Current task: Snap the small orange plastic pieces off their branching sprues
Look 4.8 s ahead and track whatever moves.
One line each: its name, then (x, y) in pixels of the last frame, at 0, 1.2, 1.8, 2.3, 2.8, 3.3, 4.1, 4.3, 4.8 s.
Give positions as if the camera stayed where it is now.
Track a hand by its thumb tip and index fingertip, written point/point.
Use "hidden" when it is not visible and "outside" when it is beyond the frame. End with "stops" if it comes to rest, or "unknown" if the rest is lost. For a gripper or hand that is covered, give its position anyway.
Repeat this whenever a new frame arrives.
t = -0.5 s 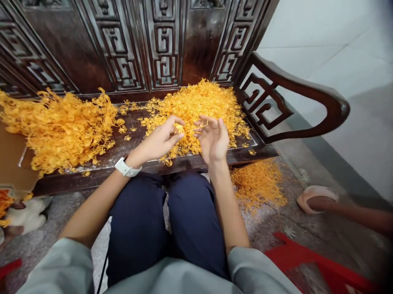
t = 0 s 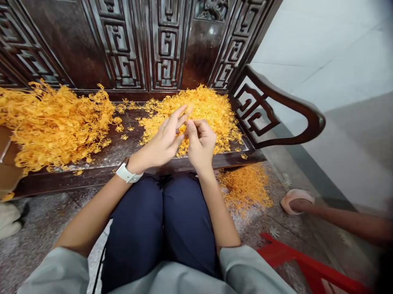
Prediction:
orange branching plastic sprue: (183, 131) (158, 144) (188, 124) (164, 125) (163, 133) (174, 141) (171, 145) (171, 152) (157, 136)
left hand: (188, 134)/(191, 111) (167, 123)/(164, 133) (199, 115)/(193, 121) (168, 113)/(165, 116) (160, 103)/(165, 113) (179, 131)/(177, 125) (175, 148)/(166, 140) (175, 151)/(164, 145) (165, 136)/(149, 136)
right hand: (187, 123)/(185, 128) (241, 148)/(243, 137) (196, 123)/(195, 125) (187, 145)/(183, 153) (187, 128)/(182, 129) (190, 132)/(189, 130) (186, 140)/(191, 143) (188, 145)/(194, 147) (215, 147)/(218, 152)

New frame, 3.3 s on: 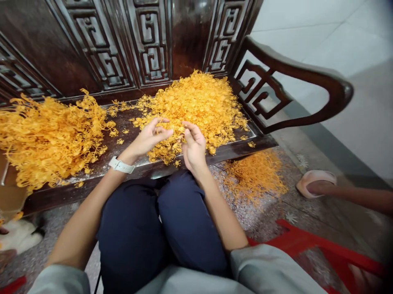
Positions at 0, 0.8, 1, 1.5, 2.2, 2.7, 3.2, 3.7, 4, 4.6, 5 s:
orange branching plastic sprue: (169, 140) (165, 147) (166, 154) (149, 139) (164, 144) (162, 147) (162, 152) (169, 148) (163, 146) (125, 142) (137, 138)
left hand: (172, 130)/(170, 122) (170, 149)/(159, 141) (171, 153)/(157, 147) (158, 137)/(140, 140) (173, 142)/(164, 137) (156, 144)/(155, 152) (150, 142)/(159, 144) (156, 146)/(163, 148) (156, 143)/(163, 144) (147, 129)/(147, 133) (159, 119)/(158, 125)
right hand: (185, 129)/(184, 126) (181, 139)/(188, 141) (183, 145)/(192, 145) (216, 141)/(220, 146) (168, 135)/(171, 146) (165, 141)/(169, 148) (163, 138)/(161, 144) (182, 131)/(177, 145) (169, 145)/(174, 157) (201, 209)/(196, 211) (202, 84)/(210, 76)

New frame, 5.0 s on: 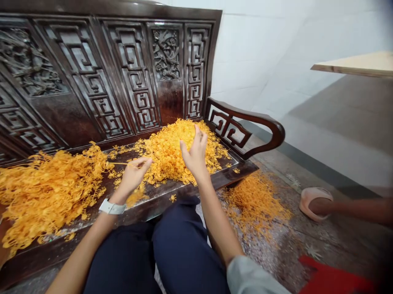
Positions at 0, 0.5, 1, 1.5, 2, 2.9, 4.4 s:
orange branching plastic sprue: (136, 176) (155, 163) (169, 164) (151, 169) (142, 163) (167, 173) (167, 150)
left hand: (154, 159)/(154, 163) (182, 159)/(177, 161) (187, 152)/(181, 160) (143, 139)/(146, 147) (168, 158)/(159, 168) (163, 148)/(150, 167) (180, 135)/(177, 144)
right hand: (182, 133)/(188, 127) (175, 142)/(175, 149) (188, 141)/(186, 153) (194, 151)/(190, 160) (172, 133)/(166, 143) (236, 142)/(237, 154) (182, 143)/(182, 151)

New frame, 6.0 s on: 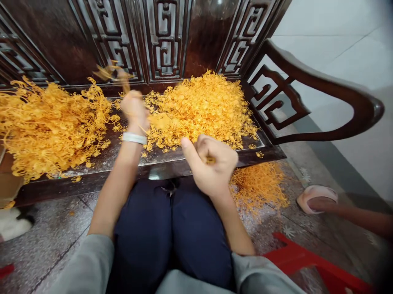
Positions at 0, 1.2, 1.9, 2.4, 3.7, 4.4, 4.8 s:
orange branching plastic sprue: (132, 98) (179, 124) (162, 105) (154, 107) (129, 102) (142, 94) (107, 101)
left hand: (139, 90)/(137, 105) (189, 131)/(184, 114) (184, 108)/(171, 111) (163, 95)/(168, 107) (130, 89)/(127, 94) (146, 73)/(151, 90) (120, 83)/(132, 95)
right hand: (176, 141)/(199, 163) (204, 114)/(193, 120) (186, 118)/(179, 123) (194, 116)/(182, 122) (181, 152)/(182, 158) (176, 133)/(171, 144) (180, 148)/(182, 162)

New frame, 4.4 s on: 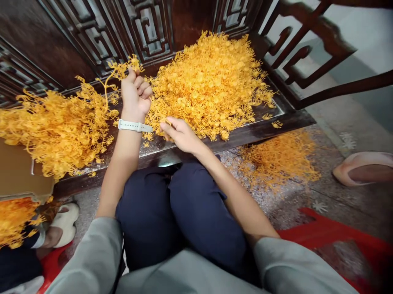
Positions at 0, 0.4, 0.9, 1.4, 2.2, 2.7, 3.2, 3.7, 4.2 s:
orange branching plastic sprue: (125, 78) (97, 95) (116, 79) (107, 76) (167, 125) (168, 120) (138, 120) (135, 120) (170, 118)
left hand: (122, 51)/(133, 70) (104, 71)/(120, 83) (123, 61)/(126, 82) (116, 59)/(127, 84) (177, 101)/(170, 111) (184, 97)/(174, 110) (141, 89)/(140, 109) (149, 88)/(149, 98) (165, 115)/(172, 115)
right hand: (162, 114)/(164, 128) (166, 129)/(175, 144) (150, 119)/(153, 125) (158, 136)/(167, 142) (178, 108)/(180, 117) (184, 105)/(177, 115) (194, 111)/(186, 121) (171, 83)/(188, 73) (185, 77)/(184, 95)

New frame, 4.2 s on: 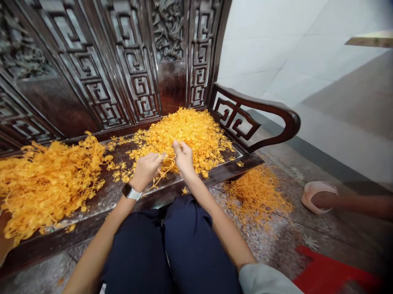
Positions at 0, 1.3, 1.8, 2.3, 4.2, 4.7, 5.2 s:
orange branching plastic sprue: (163, 163) (173, 160) (275, 164) hidden hidden hidden hidden
pile of small orange plastic pieces: (185, 140) (185, 140) (185, 140) (185, 140) (185, 140) (170, 148) (167, 144)
left hand: (159, 161)/(164, 161) (175, 150)/(177, 154) (181, 191)/(184, 187) (189, 187)/(186, 184) (142, 172)/(142, 171) (144, 179)/(134, 168) (143, 178)/(136, 168)
right hand: (174, 138)/(173, 148) (210, 147)/(196, 145) (288, 161)/(286, 164) unknown

